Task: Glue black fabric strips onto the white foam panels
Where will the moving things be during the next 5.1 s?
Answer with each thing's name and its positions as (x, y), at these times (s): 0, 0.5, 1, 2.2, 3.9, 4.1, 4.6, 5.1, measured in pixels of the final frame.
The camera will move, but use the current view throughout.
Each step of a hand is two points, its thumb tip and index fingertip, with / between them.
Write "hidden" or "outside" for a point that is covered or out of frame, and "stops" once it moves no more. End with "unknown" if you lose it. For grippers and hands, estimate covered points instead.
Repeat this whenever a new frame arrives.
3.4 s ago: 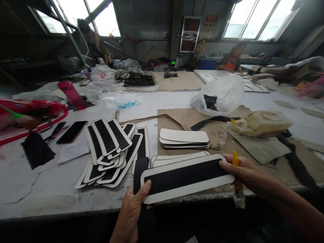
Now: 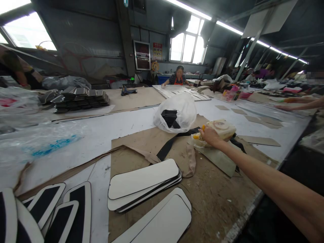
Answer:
yellow-handled glue brush: (200, 132) (204, 132) (217, 156) (200, 226) outside hidden outside outside
white foam panel: (161, 226) (161, 226) (161, 226) outside outside stops
right hand: (198, 129)/(200, 128) (204, 132)/(204, 134) (224, 147)/(224, 159) (200, 227)/(198, 217) unknown

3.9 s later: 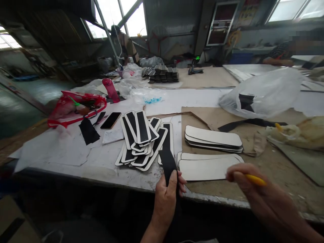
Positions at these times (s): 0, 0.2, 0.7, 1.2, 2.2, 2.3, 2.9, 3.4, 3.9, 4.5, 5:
yellow-handled glue brush: (251, 178) (213, 186) (233, 182) (202, 162) (240, 165) (239, 163) (242, 164) (258, 163) (272, 183) (273, 192) (274, 192)
white foam panel: (209, 169) (209, 169) (209, 169) (209, 169) (210, 163) (209, 162) (209, 165) (207, 167) (213, 173) (210, 176) (208, 178)
bunch of black fabric strips: (168, 164) (182, 172) (193, 191) (168, 167) (168, 164) (168, 164) (169, 164) (171, 166) (167, 166) (162, 172) (162, 172)
black fabric strip: hidden hidden (227, 171) (212, 179) (207, 175) (205, 175) (202, 176) (199, 175) (207, 177) (207, 177) (206, 180)
left hand: (175, 171)/(181, 174) (191, 182)/(195, 188) (204, 205)/(205, 213) (181, 166)/(180, 170) (184, 166)/(180, 170) (184, 166)/(180, 170) (185, 165)/(180, 170) (185, 166)/(179, 171) (183, 171)/(178, 176) (178, 175)/(174, 181) (176, 175)/(174, 177)
right hand: (236, 177)/(231, 176) (192, 173)/(195, 177) (224, 162)/(225, 169) (194, 164)/(202, 170) (231, 165)/(237, 170) (231, 163)/(235, 166) (227, 163)/(230, 163) (247, 159)/(250, 164) (246, 163)/(252, 173) (244, 169)/(254, 179) (251, 168)/(261, 181)

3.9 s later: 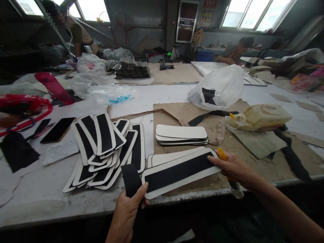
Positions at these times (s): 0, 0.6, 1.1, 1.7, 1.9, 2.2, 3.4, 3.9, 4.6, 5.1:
yellow-handled glue brush: (229, 172) (230, 182) (230, 182) (222, 177) (216, 173) (202, 158) (221, 141) (197, 157) (189, 175) (178, 194)
white foam panel: (181, 173) (180, 176) (179, 178) (180, 171) (174, 173) (164, 167) (95, 131) stops
white foam panel: (167, 159) (167, 159) (167, 159) (167, 159) (167, 159) (167, 159) (181, 158) (182, 162) (179, 163) (182, 164)
bunch of black fabric strips: (131, 180) (123, 190) (122, 190) (122, 186) (121, 184) (112, 177) (153, 162) (153, 167) (149, 168) (158, 182)
black fabric strip: (181, 173) (181, 174) (180, 177) (182, 170) (176, 172) (165, 167) (95, 131) stops
left hand: (150, 181)/(145, 187) (142, 189)/(140, 195) (139, 190)/(140, 190) (134, 185)/(138, 192) (136, 183)/(137, 192) (125, 171)/(121, 181) (165, 169)/(164, 179) (161, 173)/(163, 182) (159, 172)/(158, 184) (166, 191)/(172, 197)
right hand: (208, 157)/(215, 165) (207, 164)/(215, 172) (211, 163)/(221, 172) (203, 160)/(210, 167) (199, 155)/(207, 165) (190, 137)/(194, 149) (225, 133)/(221, 139) (196, 151)/(196, 155) (191, 175)/(186, 173) (160, 183)/(166, 186)

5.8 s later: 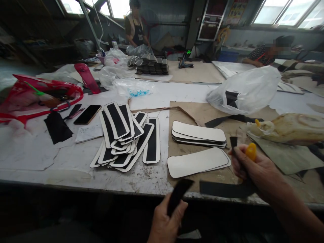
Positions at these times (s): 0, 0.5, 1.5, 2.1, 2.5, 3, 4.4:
yellow-handled glue brush: (250, 162) (184, 159) (198, 160) (225, 157) (224, 156) (223, 157) (246, 174)
white foam panel: (197, 163) (197, 163) (198, 160) (194, 163) (195, 163) (195, 163) (194, 169)
bunch of black fabric strips: (178, 194) (163, 158) (166, 156) (165, 159) (167, 160) (164, 159) (151, 162)
black fabric strip: (238, 188) (191, 166) (192, 165) (193, 164) (193, 164) (193, 164) (193, 170)
left hand: (185, 197)/(183, 202) (171, 163)/(169, 168) (174, 163)/(172, 165) (174, 165)/(170, 168) (173, 165)/(170, 167) (174, 164)/(167, 173) (164, 171)/(159, 176)
right hand: (227, 151)/(228, 158) (179, 161)/(182, 163) (192, 163)/(194, 162) (209, 155)/(213, 156) (207, 155)/(211, 156) (207, 156)/(211, 158) (227, 159)/(233, 168)

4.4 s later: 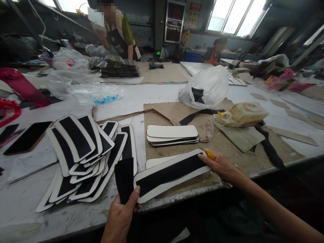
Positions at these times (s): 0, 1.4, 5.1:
yellow-handled glue brush: (216, 165) (223, 174) (227, 108)
white foam panel: (172, 175) (177, 179) hidden
black fabric strip: (172, 175) (177, 179) hidden
left hand: (141, 186)/(138, 192) (143, 184)/(138, 183) unknown
right hand: (200, 155)/(206, 162) (208, 157)/(210, 164) (225, 108)/(225, 109)

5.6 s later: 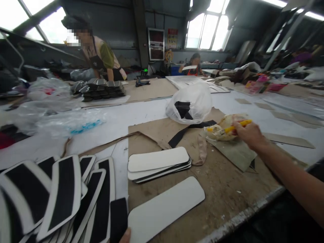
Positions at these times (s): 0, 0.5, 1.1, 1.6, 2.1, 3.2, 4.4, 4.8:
yellow-handled glue brush: (230, 128) (176, 208) (196, 197) (207, 199) (182, 242) (225, 240) (161, 230) (149, 217)
white foam panel: (174, 200) (165, 210) (163, 215) (163, 216) (165, 215) (166, 213) stops
bunch of black fabric strips: hidden (114, 233) (111, 239) (110, 241) outside outside outside outside
black fabric strip: hidden hidden hidden hidden hidden hidden outside (164, 226)
right hand: (235, 121)/(236, 126) (180, 198)/(177, 199) (193, 194)/(194, 192) (203, 204)/(199, 199) outside/(174, 239) (216, 233)/(208, 229) (149, 242)/outside (141, 226)/(147, 225)

